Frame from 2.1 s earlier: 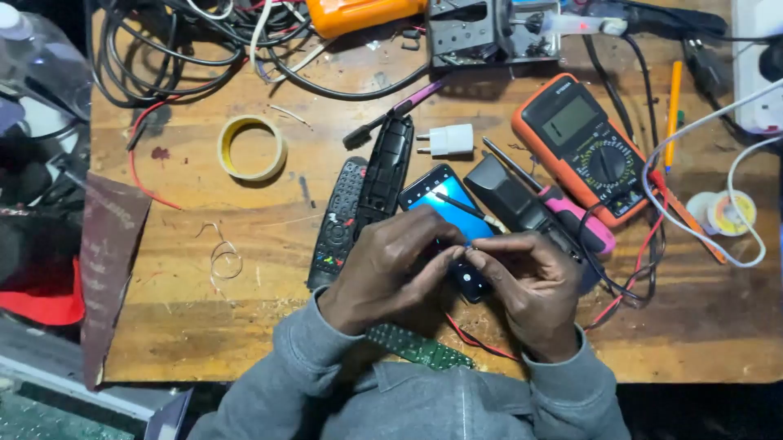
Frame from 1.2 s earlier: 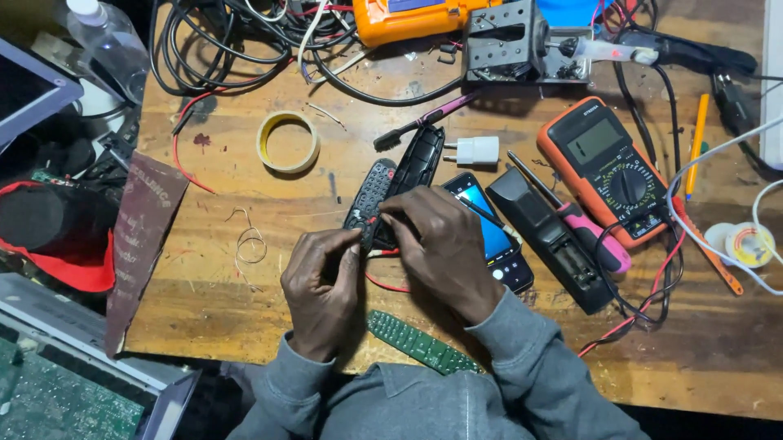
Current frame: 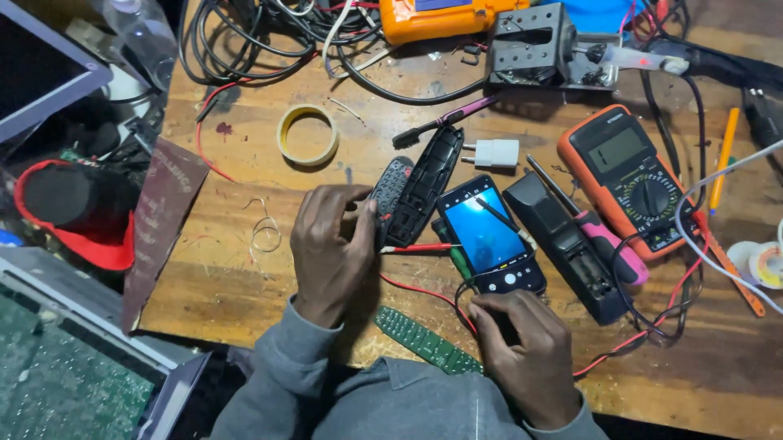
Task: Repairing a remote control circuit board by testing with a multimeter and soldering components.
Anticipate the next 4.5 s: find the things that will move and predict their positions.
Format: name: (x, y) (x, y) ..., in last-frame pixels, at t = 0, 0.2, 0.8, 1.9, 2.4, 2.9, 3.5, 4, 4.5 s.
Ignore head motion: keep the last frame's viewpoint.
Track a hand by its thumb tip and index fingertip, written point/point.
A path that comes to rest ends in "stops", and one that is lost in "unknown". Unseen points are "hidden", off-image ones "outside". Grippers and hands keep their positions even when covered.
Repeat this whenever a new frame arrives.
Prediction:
green remote circuit board: (427, 342) (427, 342) (425, 340) (464, 393) (457, 393) (443, 375) (464, 364) (456, 356) (453, 355)
soldering iron: (634, 59) (634, 59) (634, 59) (634, 59) (666, 46) (731, 228) (617, 380) (602, 374) (596, 372)
left hand: (370, 202)/(366, 194) (382, 213)/(362, 198) (376, 217)/(380, 209) (498, 365)/(525, 336) (479, 354)/(513, 321) (474, 327)/(455, 319) (494, 332)/(498, 295) (488, 332)/(485, 299) (485, 332)/(483, 292)
right hand: (471, 307)/(475, 304) (457, 322)/(460, 314) (427, 368)/(437, 340) (641, 133)/(677, 89) (664, 44)/(666, 23) (736, 223)/(725, 219) (606, 369)/(620, 352) (594, 370)/(607, 351) (587, 365)/(609, 350)

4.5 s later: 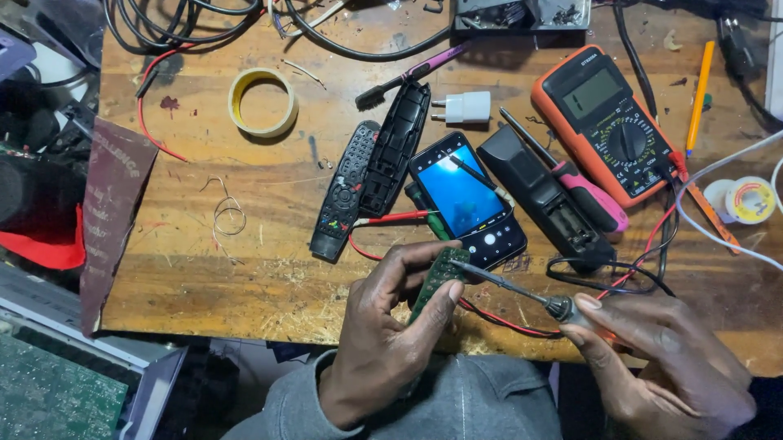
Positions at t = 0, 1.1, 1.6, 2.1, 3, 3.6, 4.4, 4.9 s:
green remote circuit board: (428, 315) (418, 316) (420, 318) (419, 346) (473, 363) (479, 367) (436, 346) (426, 313)
soldering iron: (577, 318) (572, 318) (577, 312) (581, 243) (562, 274) (580, 288) (603, 335) (577, 334)
left hand: (460, 287)/(456, 247) (450, 282)/(447, 265) (449, 281)/(443, 266) (457, 296)/(450, 279) (503, 333)/(497, 245) (502, 343)/(499, 257) (468, 301)/(451, 291) (451, 289)/(443, 277)
right hand: (569, 313)/(590, 294) (566, 322)/(588, 298) (573, 314)/(593, 293) (583, 246)/(598, 223) (524, 276)/(518, 305) (548, 302)/(520, 302) (607, 348)/(602, 312) (588, 332)/(587, 313)

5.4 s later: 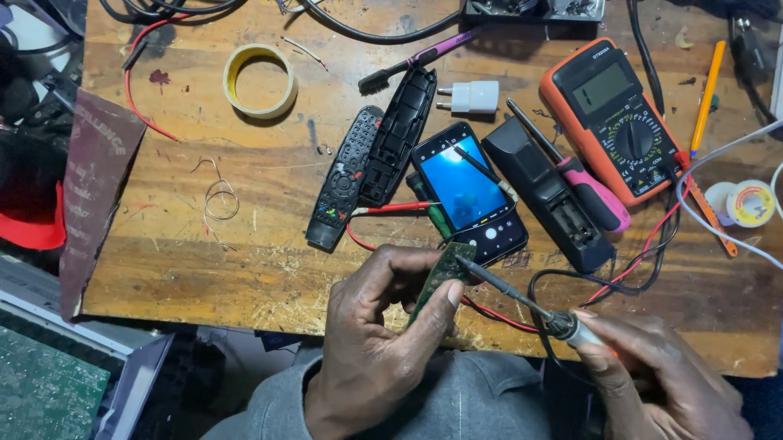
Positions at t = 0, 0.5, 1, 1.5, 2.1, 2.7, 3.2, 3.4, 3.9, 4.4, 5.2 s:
green remote circuit board: (431, 308) (425, 335) (429, 345) (430, 320) (429, 326) (449, 354) (450, 357) (453, 356) (481, 344) (473, 329) (429, 304)
soldering iron: (580, 336) (660, 334) (575, 266) (588, 294) (542, 275) (535, 289) (539, 296) (543, 297) (576, 295) (591, 299) (580, 289)
left hand: (459, 287)/(449, 270) (458, 290)/(448, 272) (464, 297)/(444, 286) (452, 250)/(475, 260) (457, 252)/(483, 260) (482, 316)/(491, 262) (486, 326)/(496, 270) (493, 334)/(500, 257) (484, 311)/(514, 300) (492, 321)/(489, 278) (416, 240)/(461, 223)
right hand: (588, 331)/(587, 312) (679, 332)/(676, 309) (585, 261)/(595, 246) (592, 300)/(602, 274) (540, 291)/(534, 275) (510, 300)/(503, 283) (511, 311)/(516, 289) (512, 313)/(518, 289) (539, 305)/(545, 290) (562, 313)/(543, 290) (541, 290)/(539, 308)

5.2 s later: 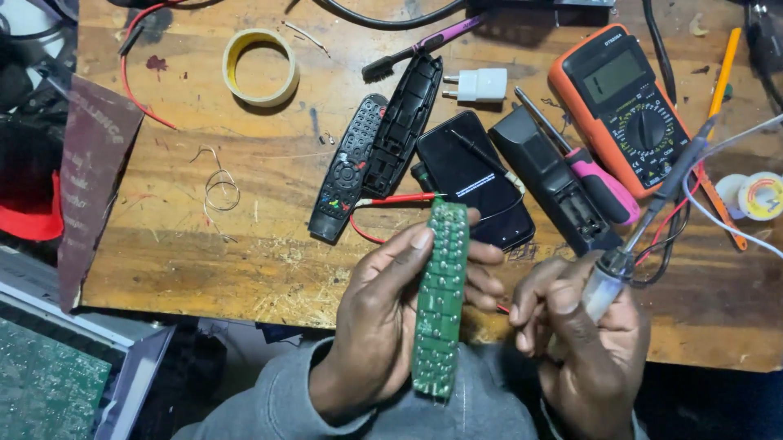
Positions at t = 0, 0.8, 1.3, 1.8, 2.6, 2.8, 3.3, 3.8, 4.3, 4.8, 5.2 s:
green remote circuit board: (442, 301) (449, 261) (446, 251) (461, 249) (429, 219) (422, 210) stops
soldering iron: (602, 287) (626, 126) outside outside outside outside outside outside outside outside hidden
red multimeter probe: (401, 199) (401, 199) (401, 199) (401, 199) (401, 199) (401, 199) (456, 187) (502, 264) (434, 254) (420, 286) (409, 303)
black multimeter probe: (481, 153) (481, 153) (481, 153) (481, 153) (481, 153) (481, 153) (483, 241) (492, 297) (499, 289) (478, 290) (456, 297)
left hand: (429, 235)/(474, 218) (448, 263)/(459, 244) (445, 278)/(444, 226) (463, 269)/(456, 225) (425, 248)/(424, 225) (462, 274)/(442, 294) (496, 304)/(510, 301) (483, 312)/(501, 273) (443, 284)/(435, 263) (451, 288)/(453, 279) (436, 269)/(426, 278)
right hand: (560, 287)/(555, 306) (607, 134)/(647, 72) (700, 13)/outside outside (541, 316)/(549, 308) (487, 296)/(495, 295) (533, 348)/(543, 291) (529, 313)/(517, 285) (505, 306)/(527, 320) (481, 305)/(507, 329) (466, 320)/(482, 323)

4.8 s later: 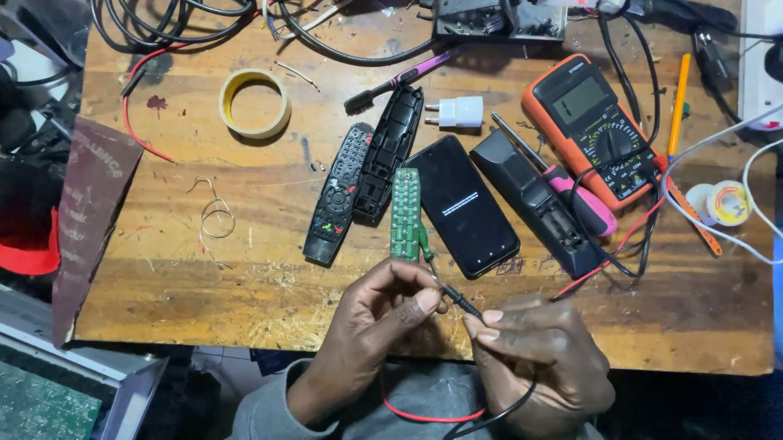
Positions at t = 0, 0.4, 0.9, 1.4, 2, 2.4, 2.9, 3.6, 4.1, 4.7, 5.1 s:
green remote circuit board: (405, 227) (405, 227) (405, 227) (405, 227) (400, 231) (401, 245) (449, 226) (436, 239) (458, 245) (486, 237) (491, 221)
red multimeter probe: (404, 299) (395, 318) (400, 318) (358, 279) (389, 280) hidden hidden (409, 325) (412, 342) (397, 311) (389, 294)
black multimeter probe: (464, 303) (442, 312) (471, 322) (472, 284) (459, 276) (469, 265) (499, 267) (481, 273) (496, 295) (503, 302) (502, 284)
left hand: (432, 299)/(435, 291) (418, 282)/(410, 291) (426, 277)/(427, 284) (361, 268)/(369, 256) (405, 273)/(396, 270) (379, 264)/(383, 263) (424, 293)/(430, 294) (450, 321)/(451, 317) (458, 344)/(451, 332) (425, 352)/(441, 332) (387, 294)/(428, 268)
right hand: (461, 313)/(486, 335) (446, 328)/(461, 330) (449, 300)/(445, 285) (455, 272)/(449, 262) (414, 286)/(424, 255) (422, 282)/(437, 253) (462, 285)/(480, 255) (463, 277)/(464, 261) (464, 311)/(490, 296) (461, 308)/(505, 313) (470, 277)/(494, 284)

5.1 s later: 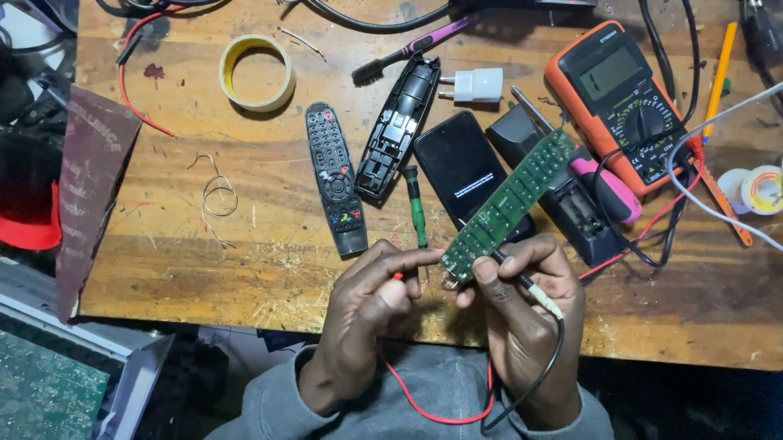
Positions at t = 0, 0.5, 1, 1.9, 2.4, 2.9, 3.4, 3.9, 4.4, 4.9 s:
green remote circuit board: (508, 205) (538, 198) (526, 196) (481, 179) (474, 175) (470, 178) (468, 178) (468, 180) (467, 182) (459, 216)
red multimeter probe: (396, 280) hidden hidden (411, 319) (409, 320) (407, 322) (406, 326) (406, 328) (404, 327) hidden
black multimeter probe: (514, 271) (523, 262) (517, 263) (517, 248) (500, 286) (495, 285) (496, 286) (496, 287) (493, 284) (555, 221)
left hand: (394, 282)/(438, 255) (453, 289)/(453, 251) (449, 276)/(446, 266) (447, 273)/(439, 269) (442, 270)/(432, 271) (442, 271)/(431, 272) (441, 274)/(425, 272) (441, 277)/(432, 275) (440, 276)/(429, 273) (427, 288)/(414, 289)
right hand: (483, 266)/(508, 273) (483, 261)/(523, 269) (473, 262)/(516, 268) (525, 261)/(537, 241) (492, 283)/(497, 279) (483, 278)/(491, 278) (477, 278)/(492, 279) (478, 278)/(490, 282) (476, 276)/(485, 276) (539, 207)/(539, 204)

